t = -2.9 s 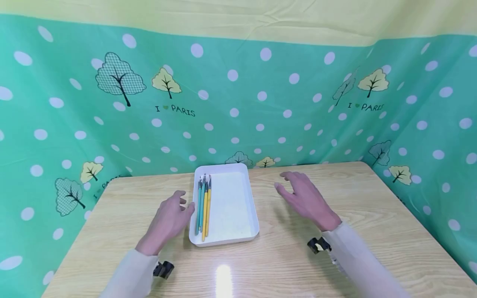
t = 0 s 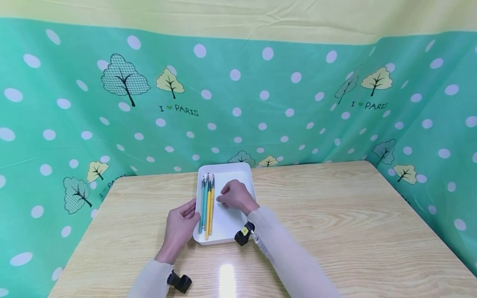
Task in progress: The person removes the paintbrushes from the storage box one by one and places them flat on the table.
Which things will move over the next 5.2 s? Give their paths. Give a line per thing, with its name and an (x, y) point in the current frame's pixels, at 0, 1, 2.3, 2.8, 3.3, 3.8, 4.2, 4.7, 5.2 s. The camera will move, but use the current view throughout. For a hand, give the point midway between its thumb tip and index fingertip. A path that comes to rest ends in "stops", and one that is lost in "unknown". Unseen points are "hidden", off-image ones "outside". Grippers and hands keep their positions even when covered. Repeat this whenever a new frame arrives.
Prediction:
yellow paintbrush with pinkish-brown bristles: (212, 204) (212, 205) (217, 203) (222, 203) (229, 202) (234, 201) (239, 199) (248, 196) (255, 193)
right hand: (215, 199) (207, 205) (211, 199) (216, 198) (224, 198) (229, 196) (234, 194) (243, 190) (251, 188)

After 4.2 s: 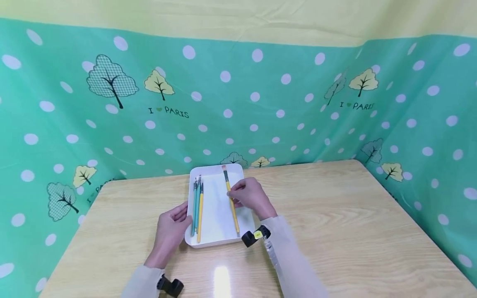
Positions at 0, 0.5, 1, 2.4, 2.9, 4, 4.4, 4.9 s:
yellow paintbrush with pinkish-brown bristles: (231, 200) (241, 197) (247, 194) (258, 198) stops
right hand: (226, 196) (235, 191) (243, 189) (255, 195) stops

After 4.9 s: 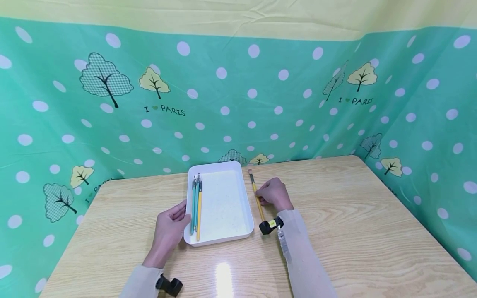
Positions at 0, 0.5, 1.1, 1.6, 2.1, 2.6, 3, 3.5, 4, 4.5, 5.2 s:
right hand: (255, 195) (256, 195) (254, 190) (246, 185) (233, 190) (223, 196) (215, 201) (206, 208) (195, 215) (193, 220) (204, 217)

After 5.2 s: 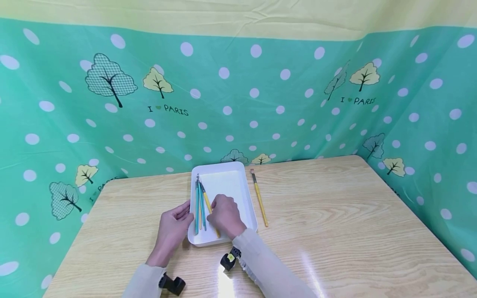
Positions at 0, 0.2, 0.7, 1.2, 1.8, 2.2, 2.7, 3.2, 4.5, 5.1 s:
yellow paintbrush with white bristles: (210, 208) (210, 208) (211, 207) (212, 206) (215, 203) (216, 202) (215, 202) (217, 203) (226, 198) (229, 196)
right hand: (207, 216) (206, 217) (207, 215) (209, 214) (210, 210) (211, 205) (211, 207) (213, 205) (221, 198) (225, 197)

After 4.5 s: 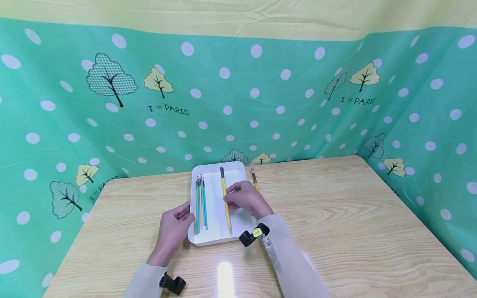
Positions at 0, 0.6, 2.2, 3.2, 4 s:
yellow paintbrush with white bristles: (226, 198) (229, 196) (244, 190) (256, 189) (264, 188)
right hand: (221, 198) (225, 196) (241, 189) (253, 187) (262, 188)

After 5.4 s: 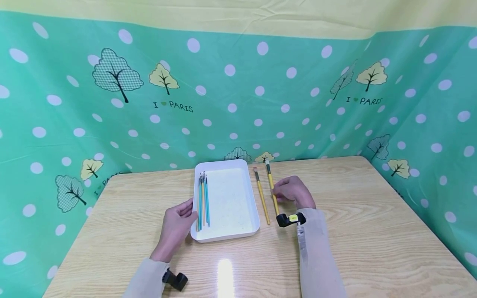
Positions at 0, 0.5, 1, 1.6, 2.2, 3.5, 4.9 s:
right hand: (272, 192) (271, 195) (270, 196) (271, 197) (272, 197) (265, 186) (239, 190)

